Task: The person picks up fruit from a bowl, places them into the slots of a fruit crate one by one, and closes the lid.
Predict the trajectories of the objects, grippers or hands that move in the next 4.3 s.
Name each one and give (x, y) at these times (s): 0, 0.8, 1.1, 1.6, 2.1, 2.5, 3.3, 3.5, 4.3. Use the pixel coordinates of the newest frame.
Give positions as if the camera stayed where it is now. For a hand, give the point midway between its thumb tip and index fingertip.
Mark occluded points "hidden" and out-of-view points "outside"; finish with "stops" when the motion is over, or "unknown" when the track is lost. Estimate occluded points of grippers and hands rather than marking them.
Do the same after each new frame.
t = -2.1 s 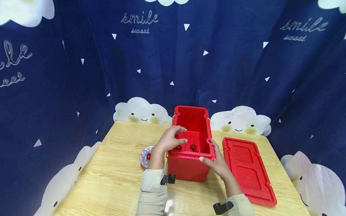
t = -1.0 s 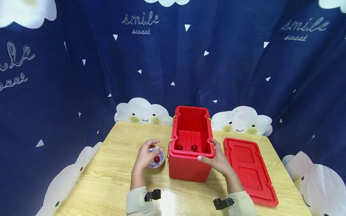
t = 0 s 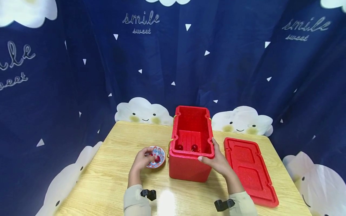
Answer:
dark red cherry: (157, 159) (159, 158) (159, 158) (160, 157) (160, 156) (160, 156) (161, 156) (160, 157) (158, 146)
left hand: (156, 154) (161, 155) (161, 155) (163, 154) (163, 154) (163, 155) (164, 155) (163, 155) (160, 144)

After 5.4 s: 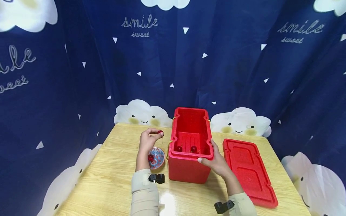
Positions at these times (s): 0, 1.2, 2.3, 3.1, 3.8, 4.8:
dark red cherry: (161, 133) (174, 125) (187, 132) (194, 138) hidden hidden
left hand: (163, 132) (176, 125) (188, 132) (196, 138) (197, 139) (185, 135)

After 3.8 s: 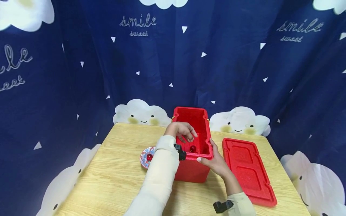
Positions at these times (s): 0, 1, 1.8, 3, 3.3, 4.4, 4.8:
bright red cherry: (150, 158) (150, 158) hidden (149, 157) (149, 156) (155, 155) (158, 155)
left hand: (196, 139) (184, 135) (171, 140) (156, 151) (156, 152) (158, 154) (160, 156)

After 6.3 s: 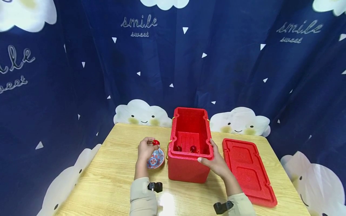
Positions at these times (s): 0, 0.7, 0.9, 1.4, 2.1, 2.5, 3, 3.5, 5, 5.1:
bright red cherry: (156, 143) (160, 135) (162, 132) (170, 128) (181, 129) (185, 129) (191, 134) (191, 137) hidden hidden
left hand: (159, 143) (162, 135) (164, 133) (173, 129) (183, 129) (188, 129) (193, 133) (193, 136) (198, 142) (199, 144)
right hand: (206, 148) (206, 149) (206, 148) (206, 149) (205, 149) (206, 148) (206, 148) (206, 148) (230, 158) (231, 159)

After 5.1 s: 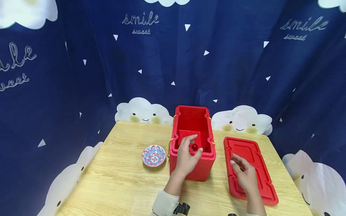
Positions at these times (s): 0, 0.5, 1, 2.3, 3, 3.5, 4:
left hand: (201, 142) (211, 150) (224, 155) (232, 176) (232, 179) (234, 180) (234, 177)
right hand: (233, 157) (243, 162) (252, 163) (272, 170) (272, 175) stops

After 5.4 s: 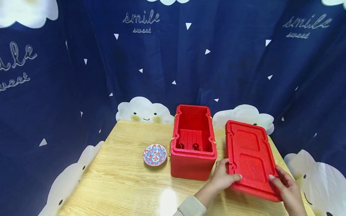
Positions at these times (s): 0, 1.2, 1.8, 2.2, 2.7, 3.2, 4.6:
red foam crate lid: (250, 154) (247, 139) (232, 128) (220, 124) (209, 120) (203, 112) (198, 95)
left hand: (237, 167) (234, 152) (218, 141) (206, 137) (192, 131) (186, 123) (179, 108)
right hand: (275, 170) (273, 158) (255, 146) (243, 140) (231, 134) (224, 127) (219, 109)

